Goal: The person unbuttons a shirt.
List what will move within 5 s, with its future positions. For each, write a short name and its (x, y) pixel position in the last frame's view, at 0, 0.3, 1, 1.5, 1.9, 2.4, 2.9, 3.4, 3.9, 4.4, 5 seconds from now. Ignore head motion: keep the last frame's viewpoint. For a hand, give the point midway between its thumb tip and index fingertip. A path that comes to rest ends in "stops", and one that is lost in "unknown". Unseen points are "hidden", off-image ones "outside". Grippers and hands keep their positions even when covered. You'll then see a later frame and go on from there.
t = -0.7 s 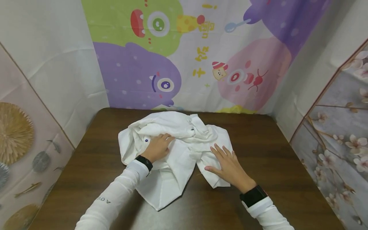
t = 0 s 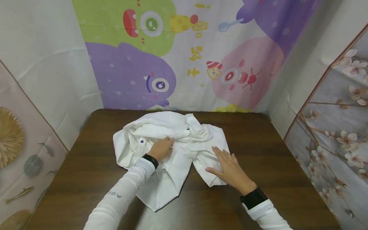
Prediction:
white button-up shirt: (171, 152) (172, 152) (172, 161) (173, 164) (173, 165) (174, 166) (173, 168) (175, 169) (175, 170) (176, 170) (178, 166)
left hand: (170, 145) (169, 139) (186, 178) (187, 192) (187, 192) (184, 180) (171, 129) (176, 131) (165, 134) (160, 133) (163, 122)
right hand: (206, 156) (207, 154) (208, 150) (202, 140) (199, 136) (199, 137) (193, 136) (187, 150) (197, 148) (196, 141) (202, 135)

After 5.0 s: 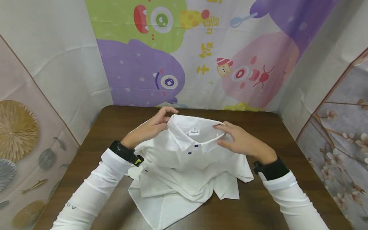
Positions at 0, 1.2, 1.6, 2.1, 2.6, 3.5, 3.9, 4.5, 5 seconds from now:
white button-up shirt: (186, 165) (189, 161) (193, 162) (191, 159) (193, 153) (192, 159) (192, 160) (194, 158) (198, 159)
left hand: (172, 120) (166, 117) (162, 118) (161, 110) (171, 104) (145, 136) (160, 136) (152, 133) (140, 135)
right hand: (211, 134) (235, 136) (249, 133) (242, 123) (229, 116) (238, 163) (223, 171) (237, 161) (249, 155)

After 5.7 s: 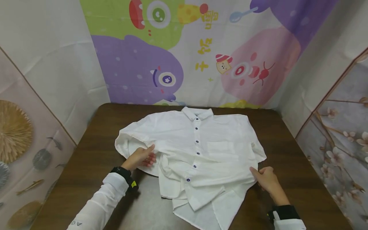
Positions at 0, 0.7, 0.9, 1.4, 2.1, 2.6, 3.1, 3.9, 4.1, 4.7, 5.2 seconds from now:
white button-up shirt: (197, 158) (195, 158) (188, 156) (187, 156) (188, 156) (186, 160) (186, 162) (185, 163) (185, 163) (188, 160) (189, 156)
left hand: (155, 148) (153, 141) (146, 140) (148, 139) (135, 142) (136, 170) (138, 177) (127, 171) (128, 166) (164, 158) (168, 162)
right hand: (249, 170) (237, 168) (232, 165) (227, 163) (243, 161) (236, 187) (235, 188) (238, 182) (237, 173) (210, 158) (207, 163)

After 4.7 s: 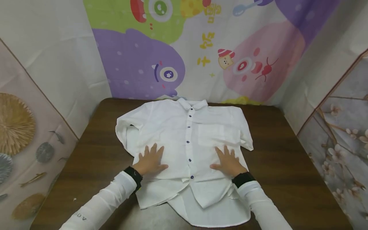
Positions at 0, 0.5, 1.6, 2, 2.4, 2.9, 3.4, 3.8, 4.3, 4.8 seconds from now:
left hand: (164, 154) (169, 157) (158, 179) (149, 198) (156, 180) (178, 157) (179, 160) (180, 160) (178, 159) (178, 171)
right hand: (210, 154) (207, 159) (214, 172) (194, 197) (220, 186) (224, 188) (225, 210) (215, 179) (221, 178) (192, 176)

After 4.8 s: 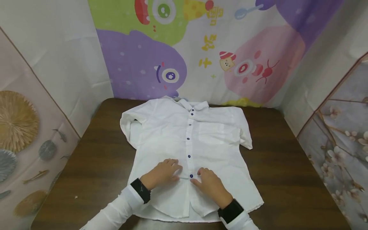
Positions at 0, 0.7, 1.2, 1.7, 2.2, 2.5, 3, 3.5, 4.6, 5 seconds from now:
left hand: (179, 171) (177, 182) (179, 180) (185, 172) (189, 163) (190, 160) (192, 154) (193, 154) (183, 159) (182, 165)
right hand: (193, 176) (190, 175) (191, 176) (191, 174) (191, 165) (192, 159) (194, 153) (195, 150) (208, 157) (212, 166)

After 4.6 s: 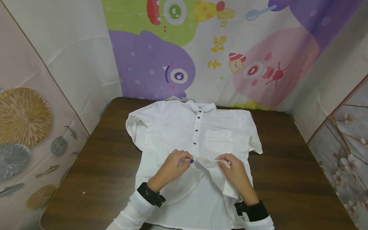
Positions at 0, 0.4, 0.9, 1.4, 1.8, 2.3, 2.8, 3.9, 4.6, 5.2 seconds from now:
white button-up shirt: (195, 160) (195, 160) (195, 160) (195, 156) (197, 150) stops
left hand: (189, 159) (188, 166) (187, 168) (188, 167) (188, 167) (189, 168) (188, 165) (198, 145) (196, 146) (194, 147)
right hand: (215, 159) (218, 168) (193, 176) (192, 168) (205, 153) (203, 156) (199, 158) (200, 143) stops

